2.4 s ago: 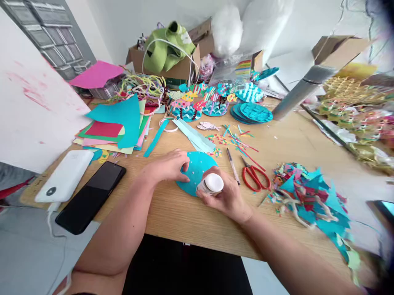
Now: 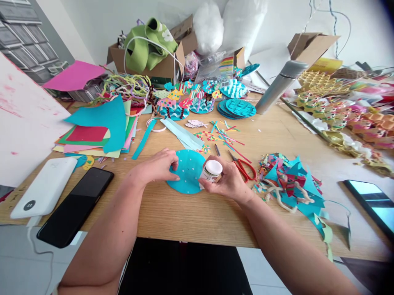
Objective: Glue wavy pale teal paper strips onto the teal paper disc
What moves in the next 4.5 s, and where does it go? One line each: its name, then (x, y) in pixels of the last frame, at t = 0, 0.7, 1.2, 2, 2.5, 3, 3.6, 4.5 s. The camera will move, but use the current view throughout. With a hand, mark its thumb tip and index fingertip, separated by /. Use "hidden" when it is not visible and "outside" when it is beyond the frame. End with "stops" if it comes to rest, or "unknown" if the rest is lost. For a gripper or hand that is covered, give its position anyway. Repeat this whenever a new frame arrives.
white glue bottle: (211, 172) (216, 167) (211, 170) (222, 160) (227, 154) (233, 141) (272, 122) (237, 121)
left hand: (177, 179)/(175, 171) (177, 179)/(175, 171) (178, 179)/(175, 171) (177, 178)/(175, 171) (177, 166)/(173, 166) (164, 141)/(159, 150) (165, 140)/(159, 150) (169, 141)/(162, 151)
right hand: (200, 180)/(208, 174) (204, 173)/(213, 172) (201, 177)/(209, 174) (210, 163)/(216, 164) (221, 152)/(222, 156) (241, 139)/(235, 139) (278, 119)/(273, 123) (235, 124)/(240, 120)

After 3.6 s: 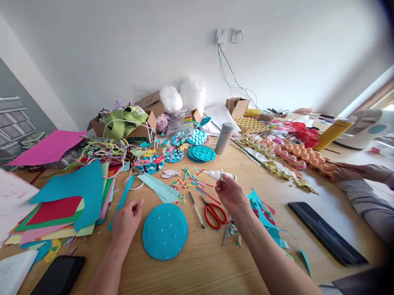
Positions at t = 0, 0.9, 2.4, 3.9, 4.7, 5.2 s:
white glue bottle: (220, 175) (203, 167) stops
pale teal paper strip: hidden hidden hidden (193, 233) (191, 211) (194, 216)
left hand: (142, 201)/(138, 213) (146, 202)/(140, 214) (150, 201)/(151, 210) (148, 200)/(148, 212) (141, 197)/(142, 208) unknown
right hand: (223, 174)/(222, 175) (202, 170)/(205, 166) (165, 180)/(165, 180) (191, 227)/(193, 230) (187, 208)/(190, 210) (191, 209)/(192, 213)

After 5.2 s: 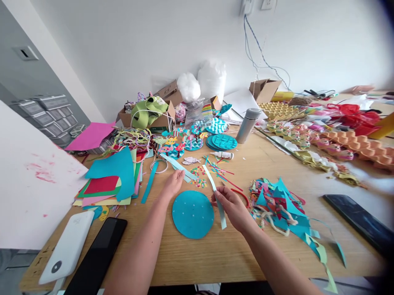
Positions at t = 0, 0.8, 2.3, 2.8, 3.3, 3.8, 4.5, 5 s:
pale teal paper strip: (217, 197) (192, 199) (176, 202) (175, 201) (184, 198) (181, 197) (181, 200) (182, 202)
clear pen: (220, 204) (220, 204) (236, 176) stops
right hand: (215, 190)/(215, 195) (200, 201)/(203, 203) (232, 195)/(238, 197) (183, 192)/(182, 188) (188, 197)/(192, 199) (186, 196)/(187, 196) (185, 198)/(186, 200) (187, 199)/(187, 202)

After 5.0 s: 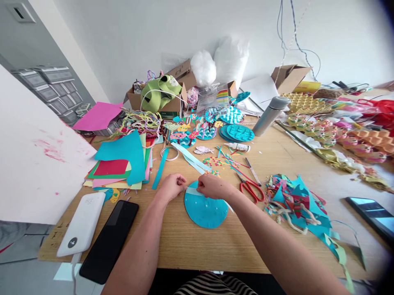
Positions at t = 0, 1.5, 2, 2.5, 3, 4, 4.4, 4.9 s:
left hand: (188, 188)/(186, 183) (186, 188)/(184, 191) (187, 189)/(185, 192) (187, 190)/(185, 192) (187, 190)/(185, 189) (183, 190)/(191, 180) (179, 197)/(189, 179) (184, 197)/(190, 183)
right hand: (201, 189)/(200, 192) (201, 191)/(199, 194) (202, 192)/(199, 194) (202, 191)/(199, 195) (195, 189)/(198, 191) (201, 188)/(197, 185) stops

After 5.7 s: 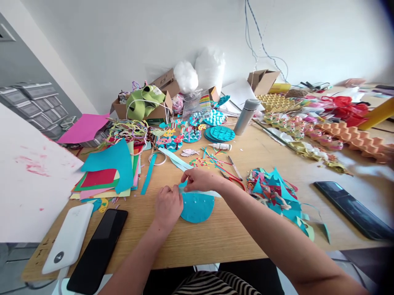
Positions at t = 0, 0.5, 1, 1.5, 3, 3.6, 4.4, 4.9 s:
pale teal paper strip: (203, 193) (190, 207) (191, 207) (191, 187) (194, 187) stops
left hand: (177, 192)/(177, 192) (173, 195)/(176, 192) (173, 193)/(175, 192) (176, 192)/(175, 183) (180, 192)/(176, 184) (184, 192)/(177, 184) (186, 191)/(177, 184) (189, 189)/(177, 185)
right hand: (185, 192)/(182, 184) (208, 196)/(205, 189) (195, 209)/(195, 210) (202, 186)/(201, 186) (210, 187)/(212, 186) (208, 188)/(212, 188) stops

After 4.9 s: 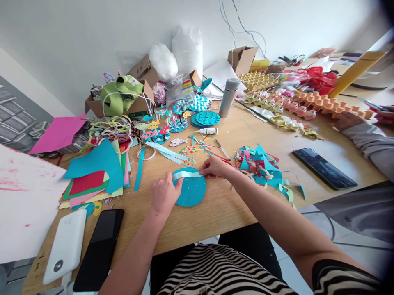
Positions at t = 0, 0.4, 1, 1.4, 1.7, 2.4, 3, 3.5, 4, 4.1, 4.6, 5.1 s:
left hand: (181, 178)/(169, 176) (180, 177)/(169, 176) (180, 177)/(171, 180) (179, 177)/(171, 179) (179, 177)/(171, 179) (179, 177)/(170, 179) (178, 179)/(171, 178) (164, 186)/(167, 173) (162, 190)/(168, 175) stops
right hand: (198, 175)/(202, 174) (199, 176)/(202, 174) (200, 177)/(203, 175) (200, 176)/(203, 175) (201, 176)/(202, 175) (203, 174)/(200, 176) (207, 180)/(200, 179) stops

